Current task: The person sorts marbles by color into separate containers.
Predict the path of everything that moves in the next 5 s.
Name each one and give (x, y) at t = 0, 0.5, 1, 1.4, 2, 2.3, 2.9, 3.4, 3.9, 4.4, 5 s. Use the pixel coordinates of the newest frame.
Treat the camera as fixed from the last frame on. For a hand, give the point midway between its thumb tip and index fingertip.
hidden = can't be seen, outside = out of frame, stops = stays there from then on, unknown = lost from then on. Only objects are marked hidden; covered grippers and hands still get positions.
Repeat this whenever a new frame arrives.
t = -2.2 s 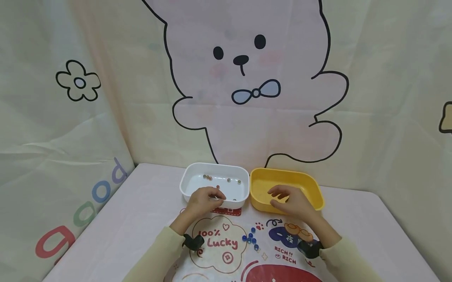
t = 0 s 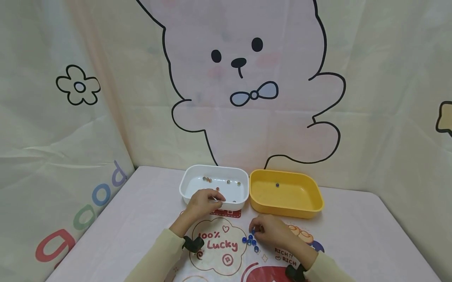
blue glass marble: (253, 232) (254, 228) (258, 217) (264, 204) (277, 187) (278, 186) (279, 188) (280, 192) (279, 193) (278, 193) (258, 183)
right hand: (255, 235) (256, 232) (261, 221) (267, 208) (280, 190) (283, 189) (284, 192) (285, 196) (284, 197) (283, 196) (281, 192)

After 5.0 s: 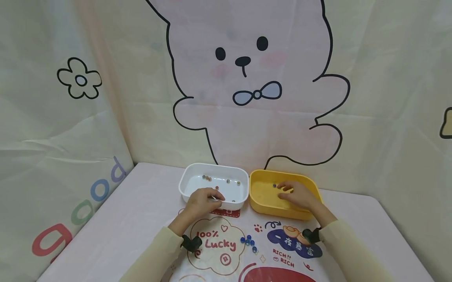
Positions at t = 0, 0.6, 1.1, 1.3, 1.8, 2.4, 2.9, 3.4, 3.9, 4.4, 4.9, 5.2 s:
blue glass marble: (254, 250) (254, 250) (254, 250) (254, 250) (254, 250) (254, 250) (254, 249) (254, 249) (257, 243) (262, 232) (267, 216) (271, 207)
right hand: (282, 193) (280, 202) (272, 218) (267, 226) (261, 242) (256, 254) (256, 254) (257, 254) (260, 248) (265, 236) (270, 219) (274, 211)

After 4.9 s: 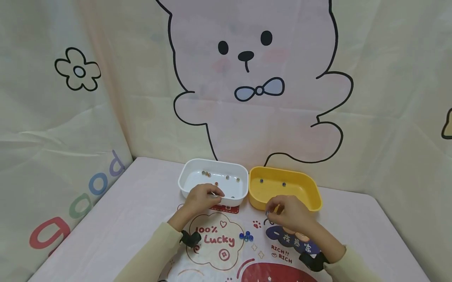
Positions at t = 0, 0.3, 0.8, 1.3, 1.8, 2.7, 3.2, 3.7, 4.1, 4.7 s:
blue glass marble: (268, 213) (272, 205) (280, 189) (282, 185) (282, 185) (280, 192) (279, 193) (274, 183) stops
right hand: (270, 217) (275, 208) (284, 192) (286, 187) (285, 185) (282, 195) (282, 194) (286, 194) (285, 196) (280, 210)

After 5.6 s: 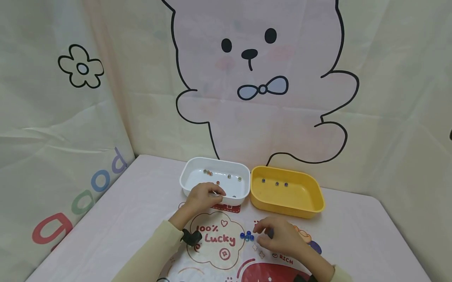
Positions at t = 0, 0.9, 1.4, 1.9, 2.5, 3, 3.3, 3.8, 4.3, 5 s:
blue glass marble: (252, 237) (252, 237) (251, 238) (252, 237) (259, 222) (267, 204) (274, 195) (280, 189) (284, 189) (283, 195)
right hand: (259, 238) (255, 241) (253, 242) (255, 242) (262, 225) (271, 207) (278, 198) (284, 191) (287, 191) (287, 198)

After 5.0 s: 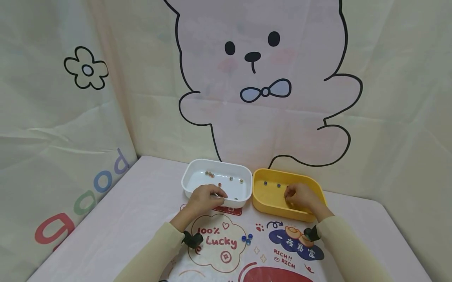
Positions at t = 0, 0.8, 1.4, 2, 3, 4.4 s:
right hand: (289, 201) (290, 197) (294, 199) (284, 205) (258, 233) (253, 240)

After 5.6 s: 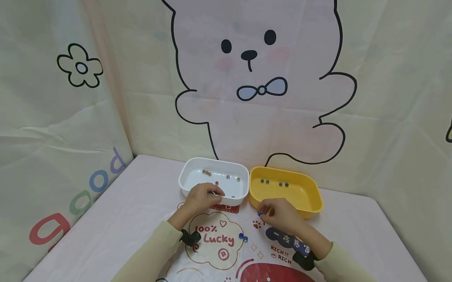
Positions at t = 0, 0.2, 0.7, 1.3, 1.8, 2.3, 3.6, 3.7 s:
blue glass marble: (260, 214) (263, 207) (273, 194) (278, 191) (279, 191) (279, 193) (275, 186) (275, 186)
right hand: (262, 217) (265, 211) (275, 196) (281, 192) stops

